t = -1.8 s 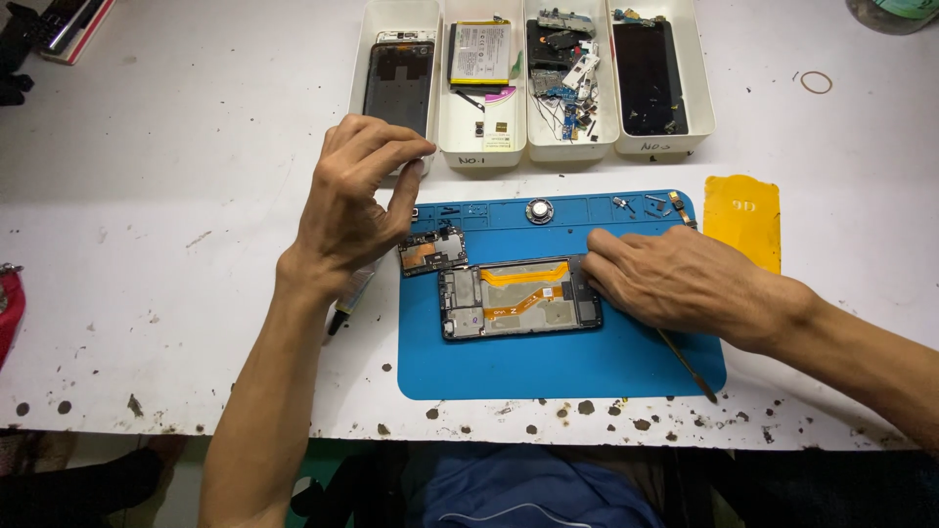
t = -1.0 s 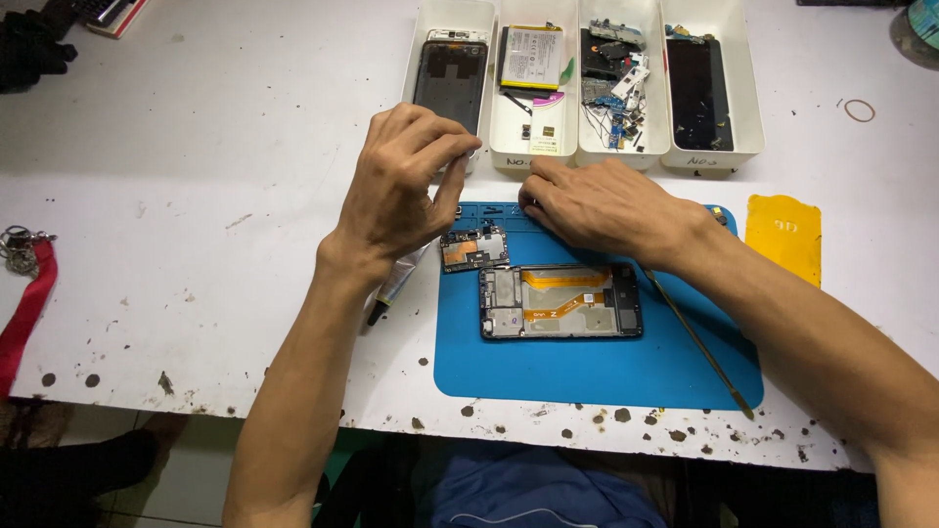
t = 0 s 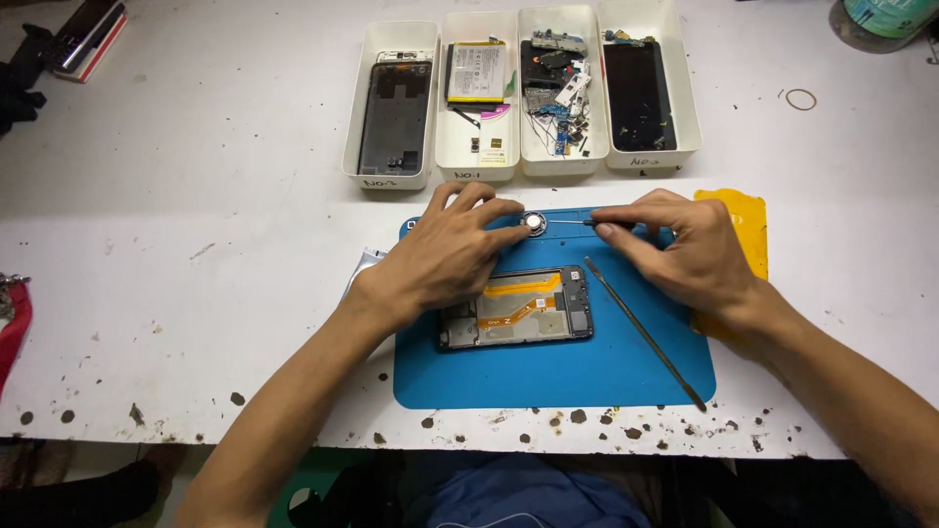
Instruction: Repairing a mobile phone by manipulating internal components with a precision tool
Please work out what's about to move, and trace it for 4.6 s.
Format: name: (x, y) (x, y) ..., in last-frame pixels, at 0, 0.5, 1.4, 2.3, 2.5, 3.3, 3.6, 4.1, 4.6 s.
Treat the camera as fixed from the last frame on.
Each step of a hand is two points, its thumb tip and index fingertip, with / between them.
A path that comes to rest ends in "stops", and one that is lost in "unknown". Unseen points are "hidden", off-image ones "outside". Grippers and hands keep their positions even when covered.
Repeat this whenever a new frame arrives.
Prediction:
small black precision screwdriver: (590, 223) (565, 225) (578, 224) (560, 224) (574, 222) (547, 223) (558, 223) (553, 223) (567, 224)
right hand: (602, 230)/(593, 212) (582, 231)/(572, 224) (592, 226)/(583, 219) (570, 223)/(570, 220) (585, 224)/(585, 221) (552, 221)/(555, 221) (565, 222)/(569, 217) (558, 221)/(559, 219) (574, 224)/(577, 223)

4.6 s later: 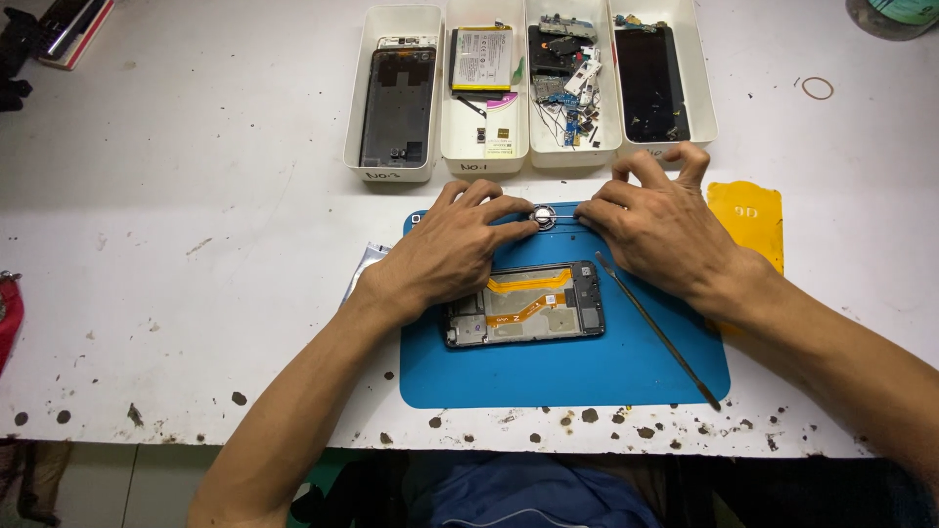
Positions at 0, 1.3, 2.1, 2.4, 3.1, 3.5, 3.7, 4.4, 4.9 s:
small black precision screwdriver: (578, 217) (654, 250) (645, 243) (652, 242) (624, 284) (621, 283) (619, 282) (617, 287) (612, 281)
left hand: (481, 239)/(537, 230) (504, 251)/(540, 222) (567, 343)/(574, 273) (545, 341)/(567, 295) stops
right hand: (586, 217)/(588, 216) (663, 264)/(635, 241) (641, 276)/(625, 232) (642, 257)/(632, 227) (627, 278)/(615, 271) (627, 272)/(615, 267) (623, 271)/(614, 265) (621, 289)/(608, 274) (620, 285)/(605, 270)

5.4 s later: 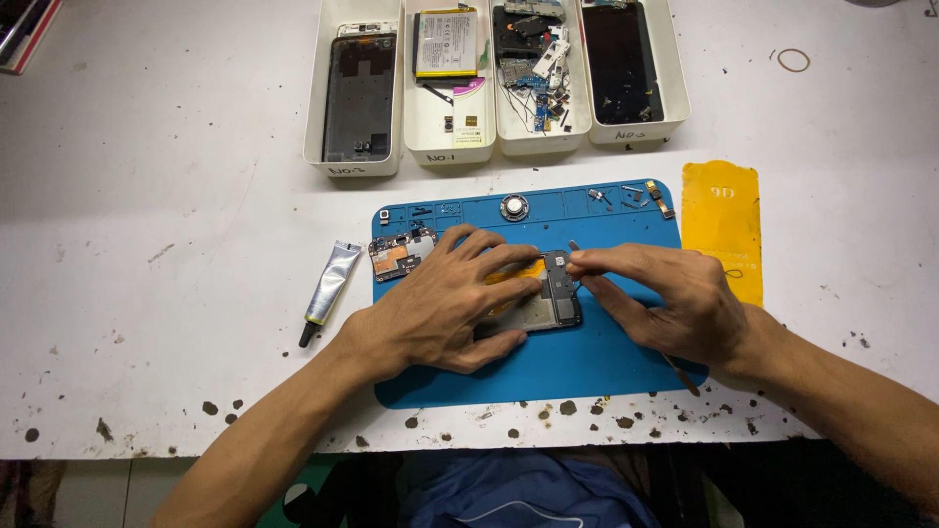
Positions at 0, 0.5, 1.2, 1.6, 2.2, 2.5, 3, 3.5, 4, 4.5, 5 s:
left hand: (521, 337)/(542, 288) (523, 336)/(542, 287) (520, 335)/(540, 289) (519, 336)/(541, 287) (519, 335)/(541, 287) (521, 337)/(540, 289) (520, 337)/(539, 289) (519, 339)/(540, 288) (520, 337)/(541, 286) (543, 339)/(577, 257) (548, 335)/(567, 270)

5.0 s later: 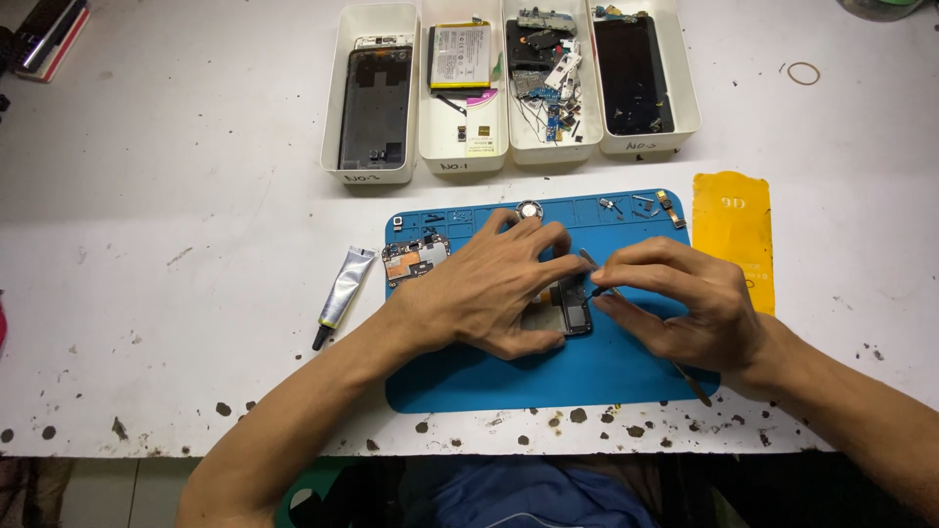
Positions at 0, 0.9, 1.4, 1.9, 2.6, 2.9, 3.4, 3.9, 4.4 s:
small black precision screwdriver: (599, 290) (605, 283) (597, 228) (499, 198) (554, 200) (606, 233) (608, 302) (605, 306) (604, 309)
left hand: (558, 341)/(578, 277) (568, 339)/(580, 277) (494, 226)/(505, 203) (445, 221)/(461, 196) (443, 212)/(462, 199) (447, 209)/(467, 187) (557, 354)/(588, 286) (558, 346)/(589, 286) (557, 345)/(591, 287)
right hand: (606, 297)/(596, 283) (619, 283)/(613, 265) (614, 228)/(619, 203) (513, 201)/(513, 186) (570, 202)/(573, 182) (629, 237)/(631, 211) (620, 295)/(624, 269) (612, 305)/(618, 279) (611, 310)/(616, 282)

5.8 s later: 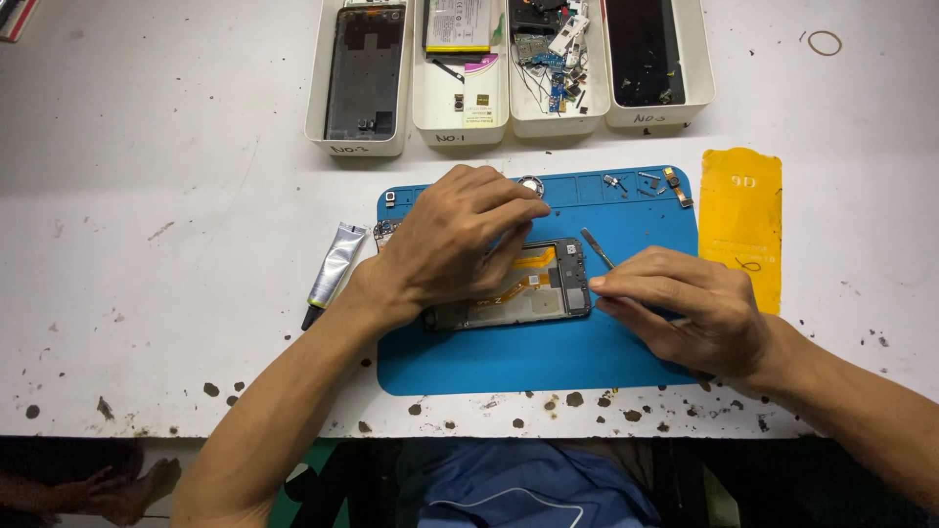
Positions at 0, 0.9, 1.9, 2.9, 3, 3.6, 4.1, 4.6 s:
small black precision screwdriver: (599, 298) (602, 295) (568, 188) (569, 194) (562, 194) (562, 190) (562, 191) (553, 190)
left hand: (527, 228)/(546, 213) (490, 214)/(531, 191) (464, 216)/(519, 213) (479, 227)/(524, 201) stops
right hand: (600, 308)/(596, 285) (608, 297)/(598, 278) (594, 196)/(587, 185) (592, 209)/(583, 189) (586, 207)/(573, 187) (580, 202)/(574, 183) (582, 208)/(576, 188) (569, 201)/(564, 187)

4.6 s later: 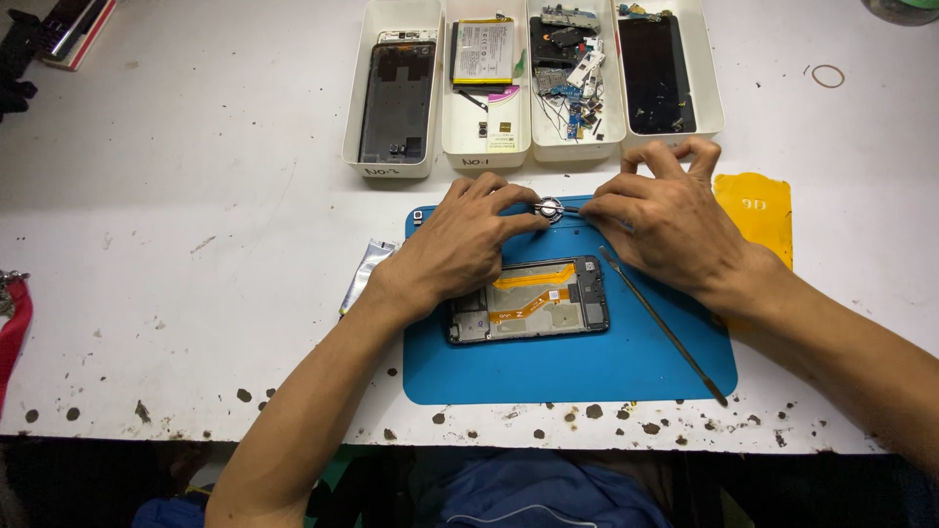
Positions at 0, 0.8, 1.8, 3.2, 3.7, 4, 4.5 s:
right hand: (589, 221)/(584, 208) (585, 215)/(579, 202) (594, 213)/(586, 197) (587, 214)/(584, 202) (604, 215)/(595, 201) (609, 217)/(604, 202) (579, 212)/(577, 199)

